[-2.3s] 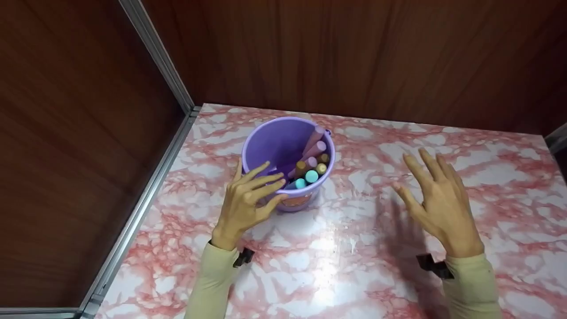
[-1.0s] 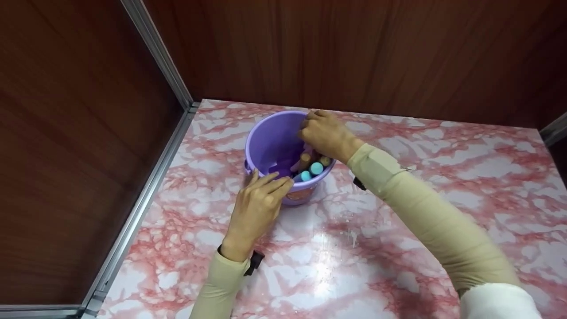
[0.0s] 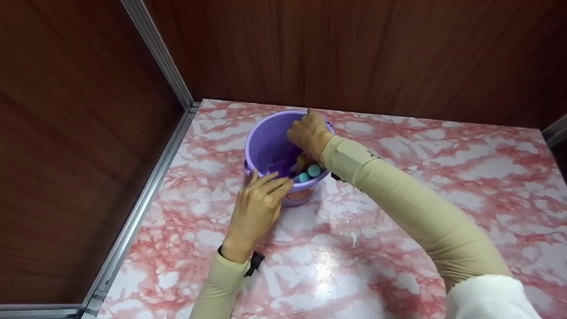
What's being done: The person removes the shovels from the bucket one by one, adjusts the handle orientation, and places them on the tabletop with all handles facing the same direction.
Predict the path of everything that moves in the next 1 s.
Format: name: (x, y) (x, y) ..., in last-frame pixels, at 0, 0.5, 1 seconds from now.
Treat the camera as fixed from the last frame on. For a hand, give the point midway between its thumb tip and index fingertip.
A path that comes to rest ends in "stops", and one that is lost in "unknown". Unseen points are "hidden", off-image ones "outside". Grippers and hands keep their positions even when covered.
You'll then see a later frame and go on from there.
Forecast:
pointed purple shovel with pink handle: (299, 147) (306, 130) (331, 116)
right hand: (306, 151) (311, 124) (344, 113)

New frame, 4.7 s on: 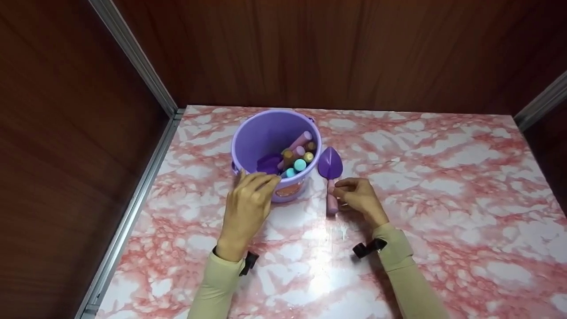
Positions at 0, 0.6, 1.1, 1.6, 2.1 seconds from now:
right hand: (336, 186) (339, 181) (342, 154) (313, 119) (292, 138)

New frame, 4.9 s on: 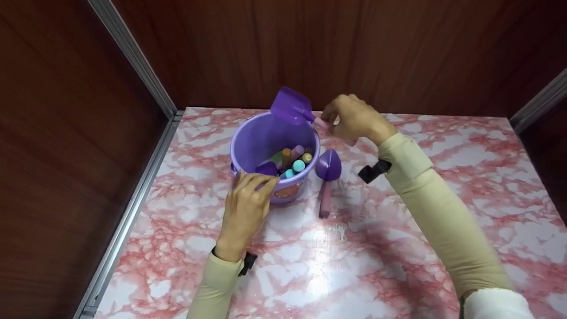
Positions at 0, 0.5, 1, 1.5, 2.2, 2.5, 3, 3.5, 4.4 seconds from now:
square purple shovel with pink handle: (315, 120) (340, 123) (360, 135) (363, 153) (362, 173) (357, 177) (357, 181) (360, 183) (354, 193)
right hand: (329, 125) (350, 130) (361, 141) (364, 157) (362, 176) (360, 180) (360, 185) (360, 185) (367, 185)

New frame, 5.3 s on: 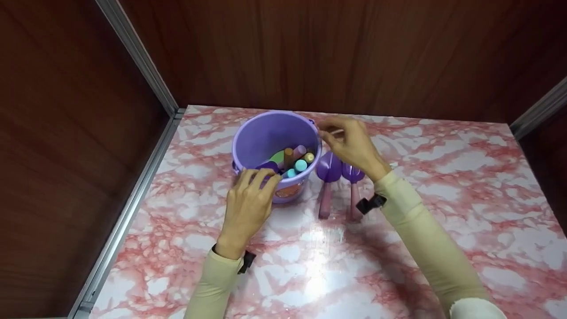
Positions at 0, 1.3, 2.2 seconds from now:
square purple shovel with pink handle: (294, 157) (282, 158) (288, 147)
right hand: (323, 128) (290, 154) (294, 143)

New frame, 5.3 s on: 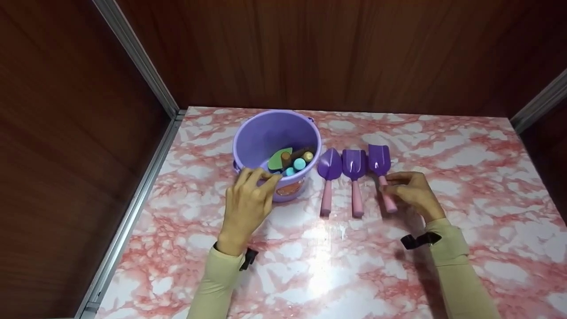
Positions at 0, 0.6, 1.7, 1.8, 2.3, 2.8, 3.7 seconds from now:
right hand: (387, 180) (386, 185) (387, 184) (385, 179) (359, 146) (321, 122) (302, 151)

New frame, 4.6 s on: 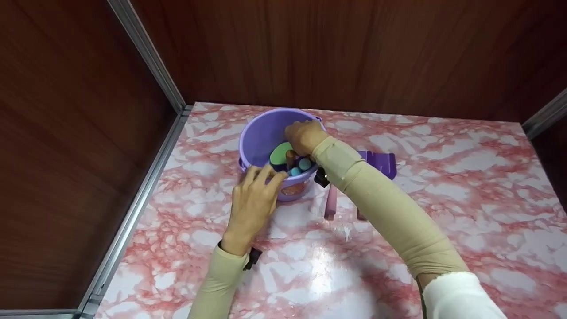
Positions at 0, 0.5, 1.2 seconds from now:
green shovel with wooden handle: (292, 149) (298, 138) (310, 127)
right hand: (301, 144) (307, 133) (321, 127)

